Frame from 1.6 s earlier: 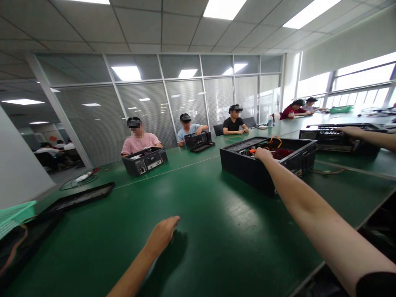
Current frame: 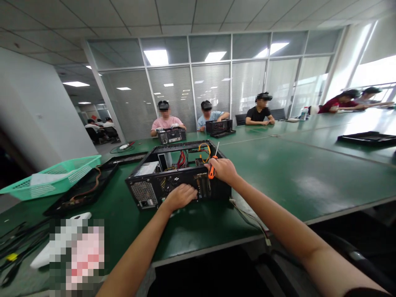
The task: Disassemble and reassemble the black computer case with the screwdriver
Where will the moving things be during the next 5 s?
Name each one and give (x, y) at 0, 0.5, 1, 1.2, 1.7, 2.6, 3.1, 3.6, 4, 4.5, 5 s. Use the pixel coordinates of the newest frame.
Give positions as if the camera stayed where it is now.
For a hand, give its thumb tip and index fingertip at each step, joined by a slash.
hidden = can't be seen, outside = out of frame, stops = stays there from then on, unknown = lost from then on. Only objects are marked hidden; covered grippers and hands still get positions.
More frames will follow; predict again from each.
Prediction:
orange-handled screwdriver: (213, 167) (217, 184) (211, 195) (212, 195) (207, 195) (201, 189) (200, 187) (202, 185) (200, 187) (200, 187) (197, 190)
left hand: (195, 198)/(197, 194) (183, 173)/(182, 174) (183, 173)/(184, 173) (185, 173)/(185, 173) (182, 173)/(182, 171) (181, 176)/(182, 174) stops
right hand: (206, 167)/(211, 167) (208, 194)/(210, 184) (206, 215)/(203, 196) (208, 213)/(204, 195) (201, 203)/(199, 191) (198, 192)/(197, 188) (197, 191)/(196, 187) (198, 189)/(198, 185) (197, 190)/(197, 186) (196, 191)/(196, 187) (191, 202)/(193, 191)

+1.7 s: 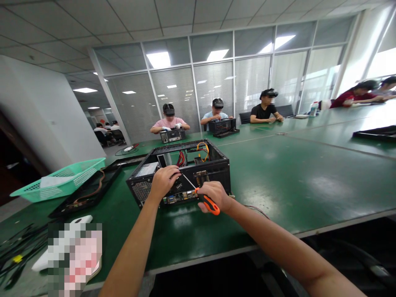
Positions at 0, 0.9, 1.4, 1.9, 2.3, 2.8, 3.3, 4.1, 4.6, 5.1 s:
orange-handled screwdriver: (205, 199) (199, 192) (198, 190) (200, 188) (198, 190) (197, 190) (194, 194) (190, 192) (192, 191) (192, 190)
right hand: (198, 207)/(196, 195) (196, 196)/(195, 191) (194, 195)/(194, 190) (195, 192)/(195, 188) (195, 193)/(195, 189) (194, 195)/(194, 191) (188, 206)/(190, 194) (194, 211)/(191, 200) (194, 205)/(193, 196) (194, 203)/(194, 195)

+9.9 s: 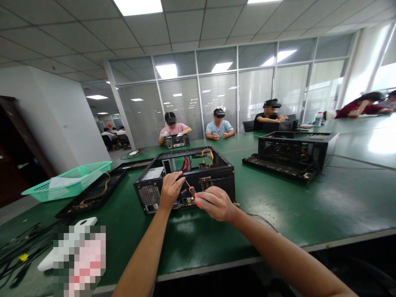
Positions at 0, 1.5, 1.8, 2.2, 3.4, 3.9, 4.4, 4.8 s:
orange-handled screwdriver: (194, 193) (202, 185) stops
right hand: (202, 206)/(195, 204) (205, 195)/(209, 191) (205, 194)/(207, 187) (205, 195)/(207, 187) (207, 191)/(209, 183) (208, 190)/(208, 182) (206, 193)/(209, 186) (206, 193)/(210, 187)

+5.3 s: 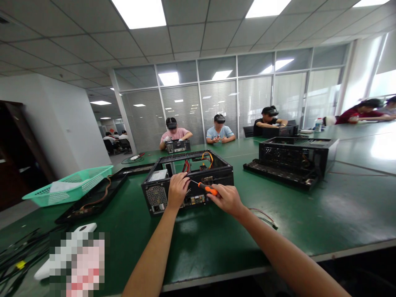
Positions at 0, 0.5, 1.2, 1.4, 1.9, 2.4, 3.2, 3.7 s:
orange-handled screwdriver: (205, 188) (204, 189) (205, 189) (205, 190) (207, 188) (210, 187) (213, 186) (219, 190)
left hand: (189, 182)/(191, 179) (190, 183)/(191, 179) (189, 182)/(192, 179) (189, 182)/(191, 179) (190, 180)/(191, 178) (189, 180)/(190, 180) (189, 183)/(191, 183) (177, 199)/(181, 197)
right hand: (208, 197)/(211, 190) (207, 199)/(208, 191) (207, 198)/(210, 191) (207, 198)/(212, 194) (209, 195)/(214, 191) (213, 194)/(214, 188) (219, 189)/(216, 182) (214, 193)/(218, 188)

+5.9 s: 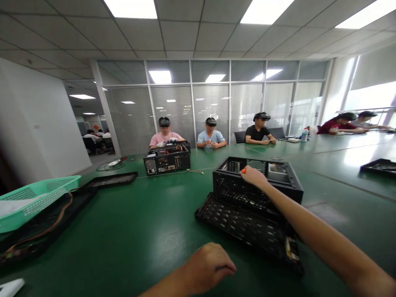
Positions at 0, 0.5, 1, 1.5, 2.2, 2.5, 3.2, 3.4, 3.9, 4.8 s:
orange-handled screwdriver: (244, 171) (145, 204) (183, 228) (204, 223) (206, 223) (205, 224) (212, 233) (210, 236) (210, 240) (204, 237)
black computer case with perforated front: (257, 185) (150, 224) (138, 214) stops
black case front panel: (249, 230) outside (118, 292) (124, 289) stops
left hand: (233, 273)/(236, 274) outside (179, 275)/(183, 275) (186, 265)/(191, 257) (197, 267)/(198, 262) (198, 271)/(198, 268) (196, 270)/(197, 265) stops
right hand: (242, 172)/(246, 173) (144, 205)/(152, 200) (170, 231)/(173, 220) (209, 220)/(202, 223) (210, 215)/(210, 221) (208, 216)/(208, 223) (211, 219)/(214, 230) (207, 224)/(213, 235) (207, 225)/(213, 237) (206, 227)/(203, 212)

